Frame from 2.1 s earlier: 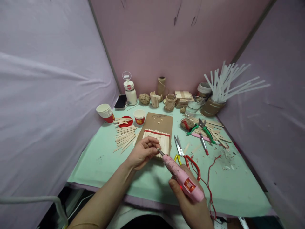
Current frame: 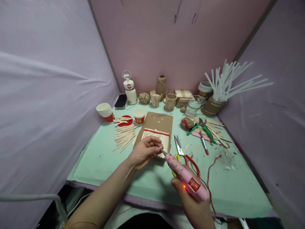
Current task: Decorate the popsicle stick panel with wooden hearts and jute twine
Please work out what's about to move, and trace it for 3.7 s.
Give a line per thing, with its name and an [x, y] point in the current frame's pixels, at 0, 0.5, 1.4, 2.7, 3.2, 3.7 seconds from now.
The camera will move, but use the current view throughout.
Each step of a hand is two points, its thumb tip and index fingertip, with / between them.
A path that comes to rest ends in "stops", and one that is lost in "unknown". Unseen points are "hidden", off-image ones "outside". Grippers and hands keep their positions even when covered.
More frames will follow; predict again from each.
pink hot glue gun: [186, 177] [187, 177] [188, 178] hidden [196, 177] [178, 141]
tiny wooden decorative piece: [161, 149] [161, 149] [162, 149] [160, 137] stops
left hand: [162, 149]/[159, 142] [163, 150]/[160, 143] [163, 150]/[161, 142] [160, 137]/[167, 131] [160, 138]/[165, 129] [150, 135]/[153, 129]

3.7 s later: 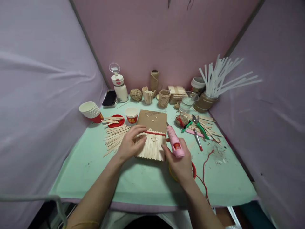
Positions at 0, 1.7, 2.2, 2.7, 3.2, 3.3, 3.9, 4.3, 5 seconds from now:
pink hot glue gun: [175, 142] hidden hidden [166, 133] [188, 150] [195, 154] [214, 166] [219, 169] [224, 170]
left hand: [145, 137]/[148, 131] [142, 140]/[143, 133] [144, 141]/[144, 130] [144, 140]/[142, 129] [162, 135]/[160, 126] [161, 137]/[161, 130] [155, 142]/[164, 135] stops

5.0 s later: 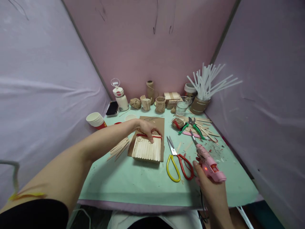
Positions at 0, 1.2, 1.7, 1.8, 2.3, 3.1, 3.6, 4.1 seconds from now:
pink hot glue gun: [209, 163] [215, 160] stops
red and yellow handled scissors: [174, 154] [174, 154] [175, 153] [175, 154] [206, 155] [255, 169] [230, 168] [223, 162]
short cut popsicle stick: [179, 147] [179, 147] [179, 147] [179, 147] [179, 147] [179, 147] [185, 146] [191, 145]
left hand: [151, 144]/[162, 138] [119, 136]/[119, 137] [120, 137]/[121, 137] [115, 141]/[116, 140] [184, 186]/[191, 188] [197, 161]/[203, 159] [176, 147]/[180, 146] [193, 148]/[191, 148]
right hand: [193, 158]/[198, 147] [213, 163]/[222, 161] [177, 166]/[178, 160] [182, 167]/[182, 162] [199, 167]/[204, 166] [236, 181]/[242, 176] [218, 182]/[225, 178] [211, 174]/[216, 171]

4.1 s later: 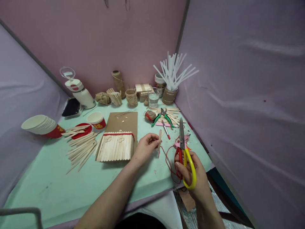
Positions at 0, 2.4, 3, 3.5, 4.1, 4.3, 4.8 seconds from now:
red and yellow handled scissors: [183, 149] hidden [188, 150] [186, 153] [189, 156] [186, 160] [163, 177]
short cut popsicle stick: [160, 137] [148, 144] stops
short cut popsicle stick: hidden hidden hidden hidden hidden [163, 139] [144, 164]
left hand: [161, 140]/[160, 140] [58, 160]/[65, 167] [160, 151]/[160, 155] [162, 133]/[164, 134] [164, 131]/[167, 131] [164, 139]/[165, 135] [145, 160]/[146, 162]

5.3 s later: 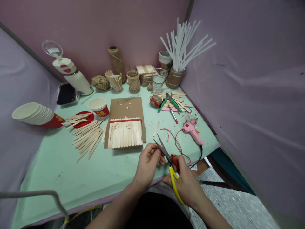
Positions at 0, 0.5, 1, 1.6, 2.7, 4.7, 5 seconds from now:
red and yellow handled scissors: [171, 162] [171, 167] [173, 167] [175, 169] [180, 168] [181, 166] [177, 166]
short cut popsicle stick: [159, 156] [163, 161] [164, 164] [164, 165] [164, 157] [160, 150] [163, 156]
left hand: [162, 148]/[163, 150] [167, 148]/[165, 153] [169, 148]/[166, 153] [170, 150]/[168, 155] [168, 152]/[167, 156] [162, 143]/[165, 146] [166, 152]/[166, 159]
right hand: [167, 176]/[172, 163] [166, 178]/[170, 171] [168, 176]/[172, 174] [170, 173]/[176, 177] [178, 176]/[182, 181] [177, 176]/[179, 174] [174, 180]/[176, 165]

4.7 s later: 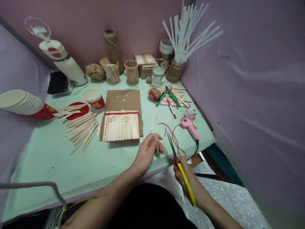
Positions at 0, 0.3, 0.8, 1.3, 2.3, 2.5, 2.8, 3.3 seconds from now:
red and yellow handled scissors: [177, 160] [173, 160] [179, 154] [179, 153] [161, 159] [152, 166] [153, 170] [153, 170]
short cut popsicle stick: [157, 144] [159, 150] [159, 138] [158, 126] stops
long wooden popsicle stick: hidden hidden hidden hidden [78, 132] [106, 162] [127, 163] [131, 162]
left hand: [159, 137]/[161, 140] [162, 146]/[162, 153] [161, 137]/[163, 134] [132, 137]/[138, 138] [79, 137]/[79, 132] [108, 160]/[111, 154] [130, 159]/[133, 154] [135, 156]/[135, 159]
right hand: [172, 170]/[174, 167] [169, 173]/[172, 159] [172, 160]/[176, 155] [174, 160]/[174, 154] [153, 172]/[155, 158] [145, 180]/[149, 167] [149, 184]/[152, 173] [153, 186]/[154, 173]

